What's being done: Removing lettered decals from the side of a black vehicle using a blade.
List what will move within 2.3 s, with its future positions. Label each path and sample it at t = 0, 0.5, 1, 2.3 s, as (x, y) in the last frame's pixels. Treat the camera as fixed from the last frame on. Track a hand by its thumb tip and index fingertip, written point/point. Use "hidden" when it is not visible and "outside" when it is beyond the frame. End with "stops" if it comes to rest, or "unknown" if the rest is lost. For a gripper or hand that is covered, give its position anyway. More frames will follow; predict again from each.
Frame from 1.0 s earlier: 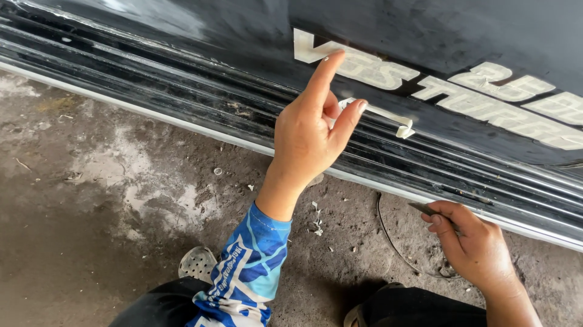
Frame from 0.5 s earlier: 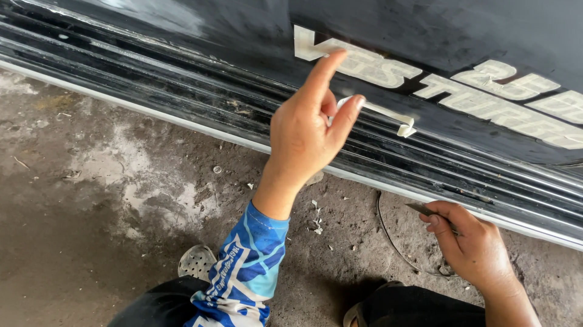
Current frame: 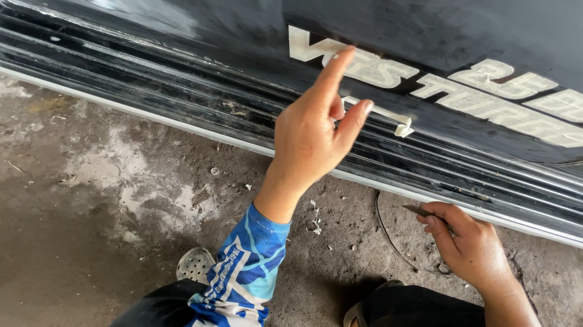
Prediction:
thin metal blade: (421, 212) (421, 213) (437, 201) (359, 80)
left hand: (368, 100)/(345, 49) (366, 98)/(344, 45) (356, 93)/(326, 43) (339, 99)/(329, 64)
right hand: (430, 218)/(428, 207) (429, 219)/(427, 209) (437, 204)/(438, 197) (369, 89)/(370, 92)

